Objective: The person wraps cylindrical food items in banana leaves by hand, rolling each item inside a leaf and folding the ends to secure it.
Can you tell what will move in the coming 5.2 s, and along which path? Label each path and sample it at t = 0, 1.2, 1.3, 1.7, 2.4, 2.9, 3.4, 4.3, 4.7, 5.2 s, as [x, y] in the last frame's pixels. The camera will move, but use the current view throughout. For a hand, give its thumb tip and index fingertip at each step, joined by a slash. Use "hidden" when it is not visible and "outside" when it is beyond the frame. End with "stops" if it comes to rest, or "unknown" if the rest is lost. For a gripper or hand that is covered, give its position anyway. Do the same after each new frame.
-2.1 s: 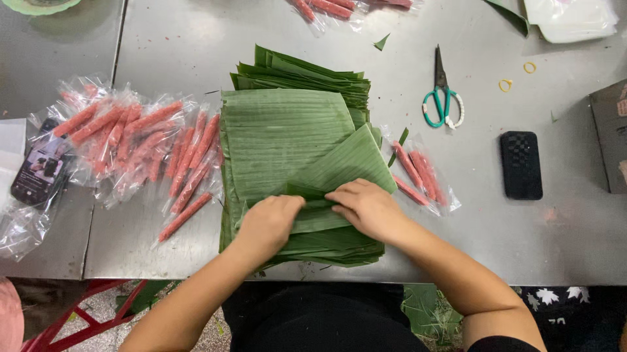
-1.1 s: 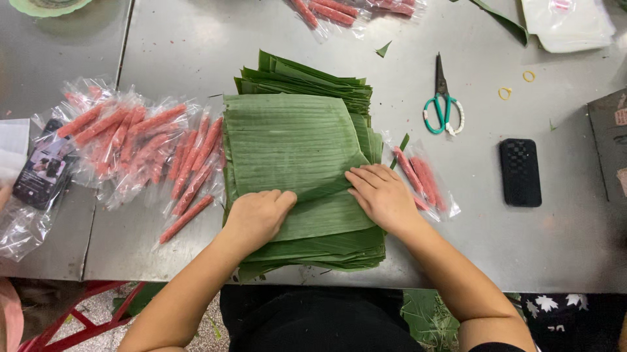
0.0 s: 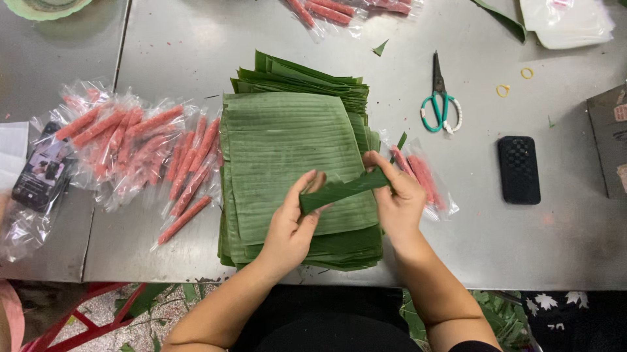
pale banana leaf sheet: [289, 156] [307, 144] [309, 135] [309, 163] [297, 196] [335, 183] [335, 183] [336, 183] [334, 184] [325, 189]
torn pale banana leaf piece: hidden hidden hidden hidden [567, 74] [269, 180] [266, 192] hidden hidden hidden
left hand: [315, 210]/[309, 170] [290, 210]/[309, 186] [280, 213]/[299, 187] [309, 234]/[321, 191] [323, 219]/[309, 175] [252, 177]/[264, 165] [280, 227]/[282, 192] [302, 213]/[300, 196] [287, 214]/[281, 205] [284, 212]/[285, 202]

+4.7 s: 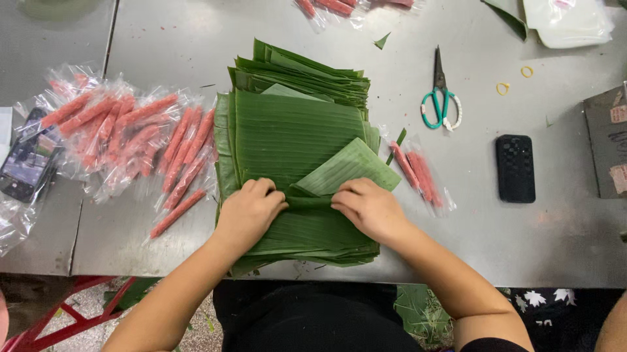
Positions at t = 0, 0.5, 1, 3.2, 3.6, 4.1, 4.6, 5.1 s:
pale banana leaf sheet: [333, 181] [324, 186] [313, 187] hidden hidden hidden hidden hidden
dark banana leaf sheet: [294, 142] [294, 142] [294, 142] [294, 142] [306, 163] [287, 184] [284, 182] [299, 187]
torn dark banana leaf piece: hidden hidden hidden hidden hidden hidden [342, 112] [512, 69]
left hand: [283, 210]/[278, 201] [281, 208]/[282, 198] [278, 201]/[268, 198] [305, 245]/[306, 199] [292, 236]/[297, 219] [257, 237]/[258, 230] [297, 225]/[305, 199] [305, 197]/[295, 158]
right hand: [336, 208]/[335, 197] [344, 196]/[343, 174] [351, 192]/[343, 173] unknown

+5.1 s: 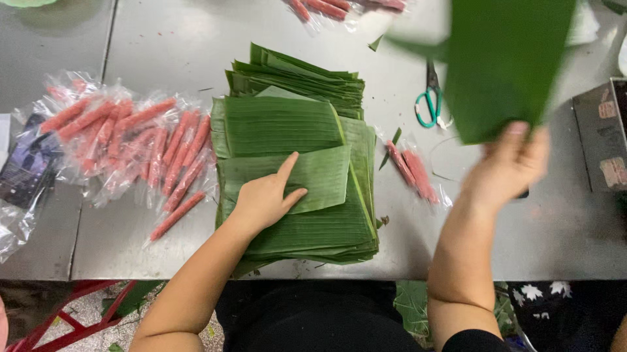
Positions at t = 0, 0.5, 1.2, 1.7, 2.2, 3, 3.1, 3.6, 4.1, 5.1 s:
dark banana leaf sheet: [299, 181] [356, 164] [356, 164] [356, 164] [334, 179] [318, 182] [316, 181] [306, 175] [307, 161] [408, 189]
torn dark banana leaf piece: [505, 64] [283, 175] [270, 169] [282, 191] hidden hidden hidden hidden hidden hidden
pink meat stick in plastic: [401, 163] [401, 163] [401, 163] [408, 150] hidden hidden hidden hidden hidden hidden
left hand: [304, 194]/[293, 155] [289, 181]/[297, 170] [259, 200]/[273, 164] [284, 223]/[295, 211] [293, 218]/[293, 204] [274, 212]/[279, 198] [273, 204]/[277, 192] [276, 196]/[274, 184] [272, 174]/[270, 166] [343, 215]/[344, 185]
right hand: [500, 124]/[499, 123] [352, 238]/[348, 211] [418, 228]/[420, 218] [405, 163]/[411, 158] [333, 222]/[331, 203] [338, 203]/[329, 188] [339, 200]/[330, 183] [338, 183]/[332, 166] [341, 166]/[336, 138] [399, 185]/[386, 162]

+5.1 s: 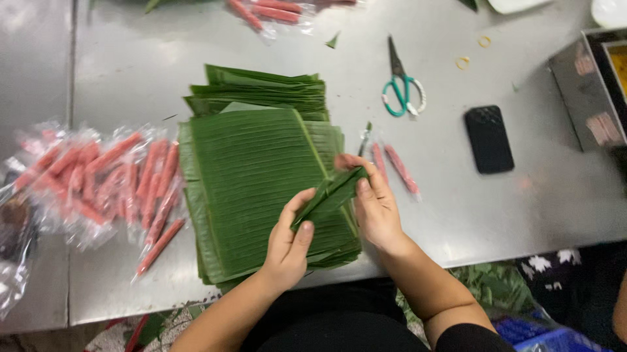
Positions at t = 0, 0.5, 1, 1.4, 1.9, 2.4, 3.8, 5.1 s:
dark banana leaf sheet: [330, 196] [598, 82] hidden hidden hidden hidden hidden hidden
banana leaf sheet with yellow rib: [257, 181] [257, 181] [265, 176] [266, 188] [279, 169] [522, 32] [277, 187] [256, 199]
glossy banana leaf piece: hidden hidden hidden hidden hidden [288, 210] [291, 229] [291, 229]
left hand: [308, 223]/[307, 192] [314, 257]/[313, 211] [289, 247]/[297, 224] [270, 257]/[276, 242] [282, 202]/[277, 179] [274, 197]/[267, 176] [268, 215]/[270, 202] [249, 238]/[252, 222]
right hand: [361, 182]/[347, 160] [601, 92]/[621, 77] [586, 102]/[617, 77] [336, 215]/[311, 210] [331, 133]/[325, 124] [510, 90]/[498, 74] [332, 206]/[326, 196] [382, 176]/[395, 174]

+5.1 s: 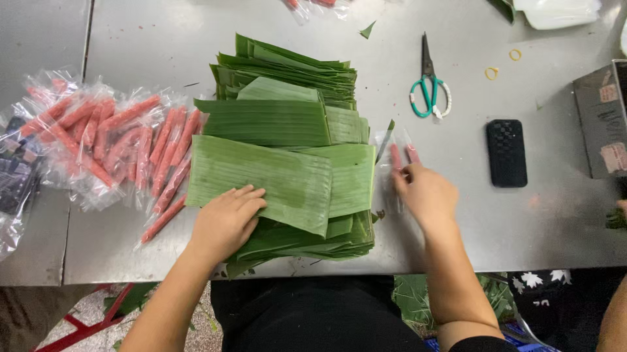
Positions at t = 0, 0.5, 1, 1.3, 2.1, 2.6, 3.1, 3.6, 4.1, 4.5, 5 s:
banana leaf sheet with yellow rib: [265, 181] [287, 192] [278, 187] [284, 188] [316, 186] [313, 178] [309, 184] [305, 175] [309, 161] [331, 187] [353, 206]
pink meat stick in plastic: [397, 159] [321, 189] [319, 197] [303, 205] hidden hidden hidden hidden hidden hidden hidden
left hand: [255, 218]/[262, 203] [297, 234]/[305, 218] [291, 231]/[293, 219] [291, 236]/[295, 224] [282, 218]/[285, 210] [276, 203]/[272, 193] [274, 208]/[273, 198] [266, 190]/[265, 189] [278, 197]/[267, 165] [308, 211]/[300, 167] [337, 226]/[343, 194]
right hand: [396, 178]/[408, 178] [340, 205]/[335, 186] [343, 208]/[343, 206] [328, 215]/[321, 204] [335, 208]/[329, 195] [337, 188]/[329, 175] [340, 185]/[333, 167] [346, 182]/[337, 163] [353, 174]/[347, 145] [350, 197]/[375, 149] [390, 196]/[381, 174]

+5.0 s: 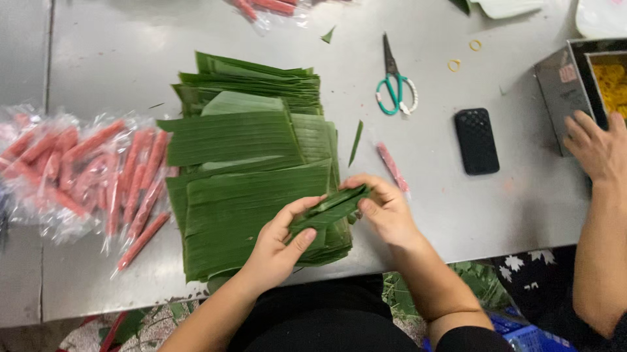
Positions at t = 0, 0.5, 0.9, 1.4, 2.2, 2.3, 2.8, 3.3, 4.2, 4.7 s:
glossy banana leaf piece: [245, 210] [245, 210] [264, 196] [267, 204] [251, 205] [238, 201] [249, 203] [274, 202] stops
pink meat stick in plastic: [392, 166] [392, 166] [392, 166] [392, 166] [403, 157] [405, 142] [313, 162] hidden hidden hidden
left hand: [313, 231]/[317, 199] [275, 250]/[273, 222] [270, 239]/[281, 224] [289, 248]/[288, 232] [233, 231]/[247, 206] [220, 219]/[228, 196] [252, 247]/[254, 215] [270, 226]/[265, 213] [245, 223]/[241, 213] [244, 221]/[239, 216]

